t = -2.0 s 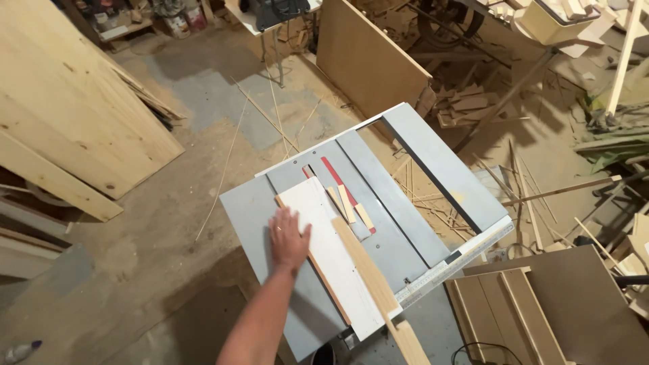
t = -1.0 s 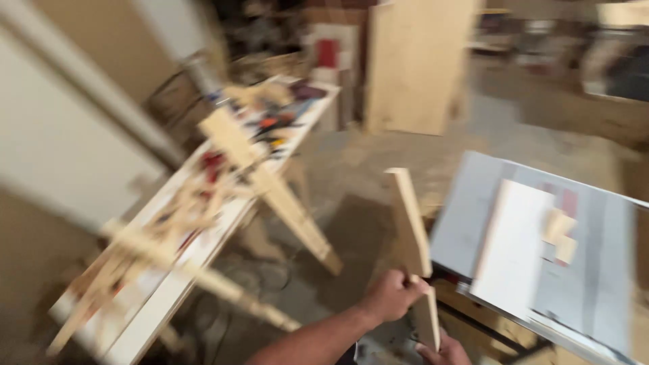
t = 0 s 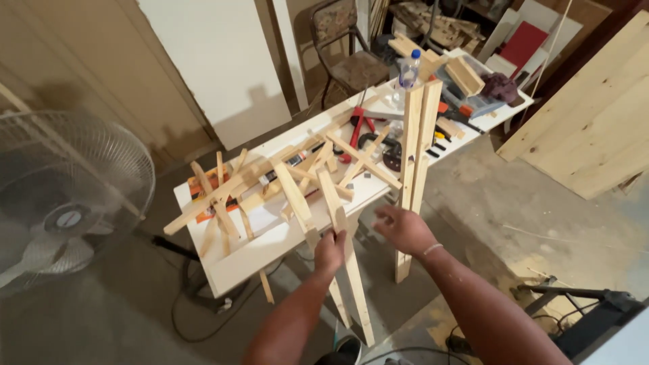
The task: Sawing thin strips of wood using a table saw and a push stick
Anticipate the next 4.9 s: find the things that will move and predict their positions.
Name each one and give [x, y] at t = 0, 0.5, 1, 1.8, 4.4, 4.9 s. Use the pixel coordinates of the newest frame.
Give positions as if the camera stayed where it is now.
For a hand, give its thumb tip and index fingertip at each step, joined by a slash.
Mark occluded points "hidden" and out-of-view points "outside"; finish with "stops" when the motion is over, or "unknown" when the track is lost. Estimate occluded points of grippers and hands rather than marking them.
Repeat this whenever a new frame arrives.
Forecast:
long notched pine slat: [347, 251] [350, 226] [350, 222] [362, 237] hidden hidden
left hand: [345, 231]/[341, 239] [348, 213]/[343, 219] [366, 223]/[340, 211] [448, 234]/[438, 231] outside outside
right hand: [374, 228]/[375, 215] [399, 121]/[410, 86] [419, 139]/[425, 117] [582, 361]/[604, 336] unknown

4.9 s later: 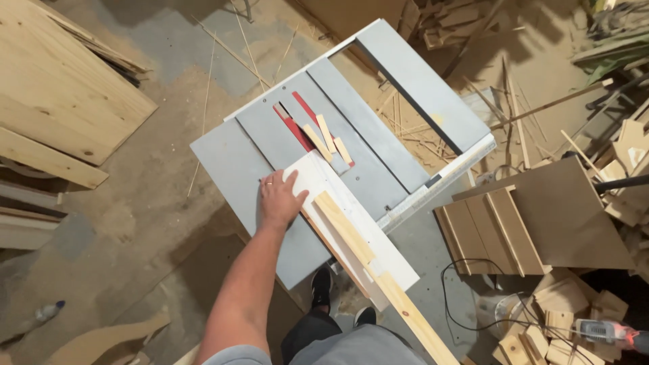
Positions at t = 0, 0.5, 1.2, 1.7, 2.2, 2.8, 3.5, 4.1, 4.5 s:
white jig board with wooden edge: [347, 229] [373, 266] [381, 274] [384, 275] [383, 272] [382, 270] [379, 263] [375, 257] [373, 254]
long notched pine slat: hidden [405, 279] [414, 279] [414, 279] [416, 290] [413, 287] [409, 280] [404, 275] [402, 273]
left hand: [307, 194]/[294, 174] [351, 214]/[330, 196] [375, 223]/[356, 195] [376, 222]/[357, 194] [375, 227]/[356, 199] [373, 225]/[355, 198] [368, 217]/[349, 190] [364, 213]/[345, 186] [362, 210]/[343, 183]

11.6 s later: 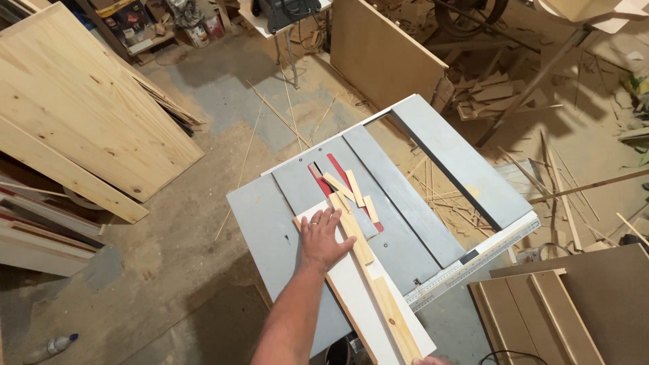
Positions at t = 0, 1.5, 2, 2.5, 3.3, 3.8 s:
long notched pine slat: [388, 307] [387, 303] [386, 301] [386, 299] [384, 296] [383, 294]
left hand: [354, 239]/[340, 212] [350, 234]/[336, 207] [350, 232]/[337, 204] [350, 231]/[336, 203] [349, 228]/[335, 201] [348, 226]/[334, 199]

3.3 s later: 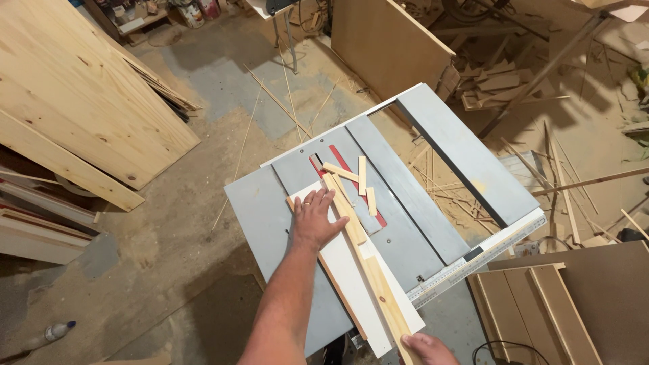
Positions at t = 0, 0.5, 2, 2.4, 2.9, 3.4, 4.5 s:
white jig board with wooden edge: [353, 268] [352, 266] [345, 256] [343, 251] [340, 250] [337, 240] [339, 245]
long notched pine slat: [381, 287] [380, 285] [374, 275] [369, 274] [365, 268] [358, 253] [363, 260]
small pine offcut: [342, 172] [342, 172] [342, 172] [342, 172] [342, 172] [328, 157] [340, 147]
left hand: [347, 218]/[333, 190] [346, 216]/[332, 189] [340, 206]/[327, 181] [334, 212]/[322, 192] stops
right hand: [404, 331]/[398, 344] [404, 329]/[399, 346] [392, 319]/[391, 335] [391, 319]/[392, 336] [378, 183]/[387, 183] [324, 158]/[331, 152] [337, 139]/[342, 132]

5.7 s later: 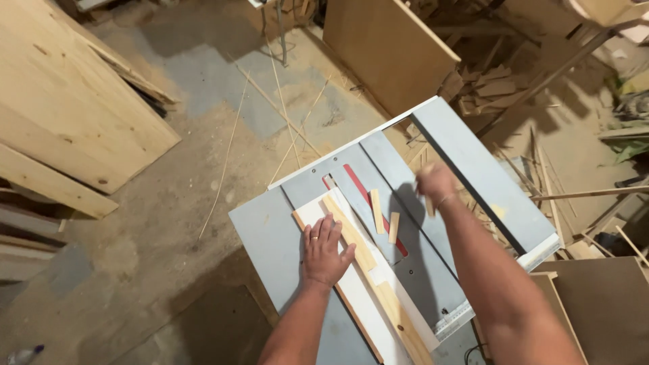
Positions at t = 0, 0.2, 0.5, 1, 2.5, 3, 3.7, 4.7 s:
long notched pine slat: [388, 296] [389, 300] [388, 302] [391, 303] outside outside outside hidden
short pine offcut: [393, 227] [393, 234] [395, 213] hidden hidden hidden hidden hidden
thin tapered pine offcut: [377, 211] [377, 211] [377, 211] [409, 220] hidden hidden hidden hidden
left hand: [354, 246]/[340, 224] [354, 246]/[340, 224] [354, 246]/[340, 224] [354, 247]/[339, 224] [316, 348]/[339, 341] outside unknown
right hand: [414, 175]/[415, 182] [388, 226]/[399, 218] [388, 204]/[393, 197] [399, 203]/[405, 197] unknown

